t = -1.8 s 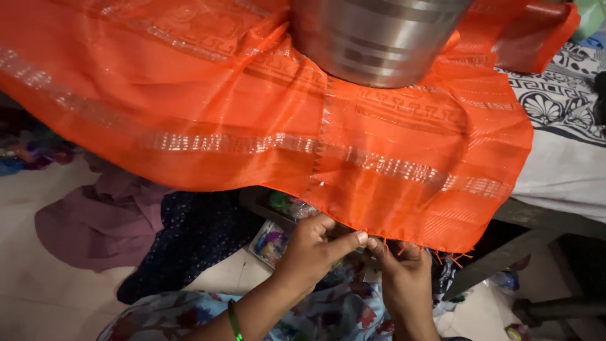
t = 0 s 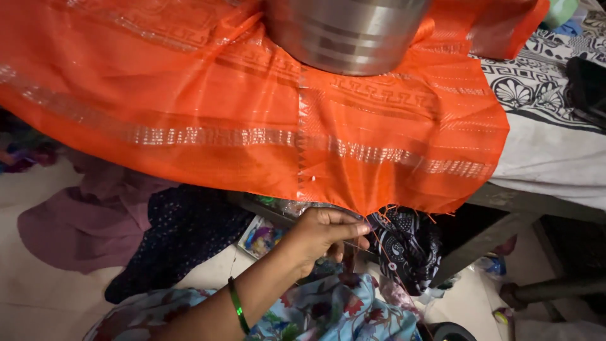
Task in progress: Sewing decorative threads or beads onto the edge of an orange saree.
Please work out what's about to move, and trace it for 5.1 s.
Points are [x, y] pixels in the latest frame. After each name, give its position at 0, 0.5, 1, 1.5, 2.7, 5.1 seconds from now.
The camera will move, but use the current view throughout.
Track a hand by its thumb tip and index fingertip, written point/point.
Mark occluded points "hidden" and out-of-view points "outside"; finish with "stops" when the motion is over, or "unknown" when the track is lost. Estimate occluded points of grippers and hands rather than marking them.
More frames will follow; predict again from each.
orange saree with silver border: [275, 104] [272, 104] [271, 105] [258, 102] [268, 100] [269, 104]
needle with orange thread: [381, 248] [388, 261] [386, 272] [357, 244] [359, 243] [446, 276]
left hand: [362, 227]/[364, 232] [358, 224]/[362, 227] [348, 224]/[351, 224] [347, 241]/[347, 239] [342, 235]/[349, 228] [348, 235]/[346, 232]

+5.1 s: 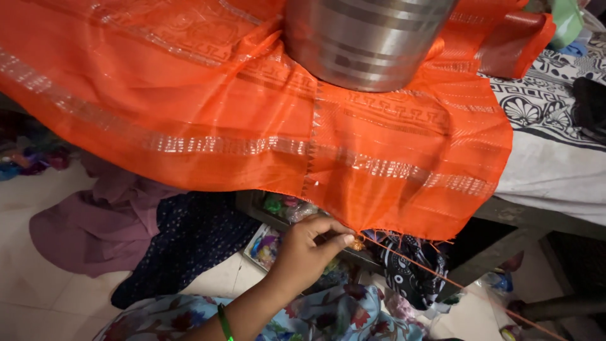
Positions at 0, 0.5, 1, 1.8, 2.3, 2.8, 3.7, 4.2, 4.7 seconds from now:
needle with orange thread: [445, 279] [428, 285] [351, 252] [351, 252] [363, 249] [357, 250] [365, 254] [372, 260] [364, 255]
left hand: [351, 238]/[349, 236] [340, 227]/[338, 225] [351, 244]/[357, 245] [338, 240]/[338, 241] [352, 252]/[359, 250] [341, 249]/[345, 239] [356, 259]/[355, 256] [357, 256]/[359, 250] [354, 258]/[356, 254]

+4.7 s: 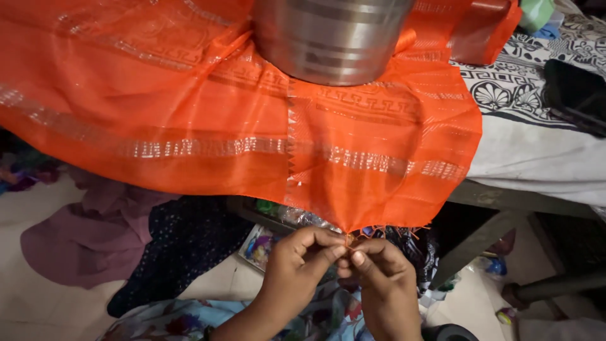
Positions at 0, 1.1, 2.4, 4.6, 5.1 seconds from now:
needle with orange thread: [348, 246] [351, 249] [349, 256] [329, 224] [317, 239]
left hand: [338, 250]/[340, 245] [337, 265]/[347, 247] [333, 259]/[334, 253] [325, 231]/[325, 231] [313, 234]/[311, 233]
right hand: [359, 256]/[355, 250] [364, 265]/[357, 256] [362, 268]/[363, 265] unknown

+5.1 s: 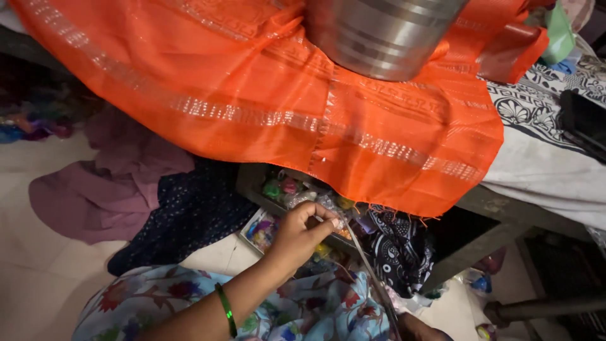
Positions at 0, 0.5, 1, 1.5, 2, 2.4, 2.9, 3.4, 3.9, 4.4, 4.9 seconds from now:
orange saree with silver border: [289, 90] [289, 90] [289, 90] [289, 90] [305, 95] [300, 95] [302, 95] [301, 96] [303, 96] [301, 95] [299, 92]
needle with orange thread: [339, 227] [367, 277] [322, 252] [374, 256] [374, 280] [370, 262] [355, 257] [347, 224] [345, 219] [345, 217] [350, 222]
left hand: [335, 223]/[333, 222] [357, 257]/[357, 257] [242, 196]/[240, 193] [307, 197]/[307, 196] [336, 202]/[333, 205] [339, 204]/[335, 208] [342, 207]/[345, 204] [338, 210]/[340, 210] [341, 210]/[344, 212] [338, 209]/[341, 212] [342, 208]/[347, 209]

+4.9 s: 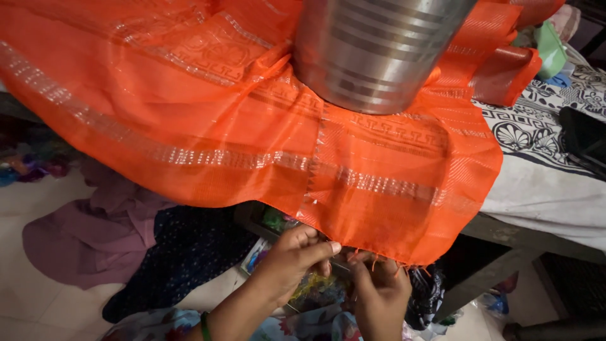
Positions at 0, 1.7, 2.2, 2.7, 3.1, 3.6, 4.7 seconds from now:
needle with orange thread: [345, 258] hidden hidden [344, 289] [357, 265] [344, 261] [338, 261]
left hand: [335, 247]/[340, 246] [343, 252]/[345, 252] [342, 248]/[344, 251] [341, 254]/[343, 254] [342, 258]/[348, 256] [339, 263]/[342, 263] [328, 248]/[328, 251]

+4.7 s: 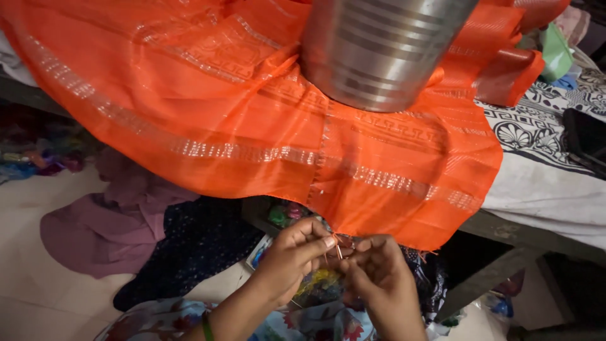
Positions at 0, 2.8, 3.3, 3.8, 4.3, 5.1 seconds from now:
needle with orange thread: [339, 251] [461, 274] [396, 280] [338, 267] [345, 252] [344, 258]
left hand: [330, 239]/[330, 241] [332, 248]/[338, 244] [318, 233]/[320, 232] [326, 242]/[332, 245] [331, 254]/[332, 256] [333, 253]/[337, 256]

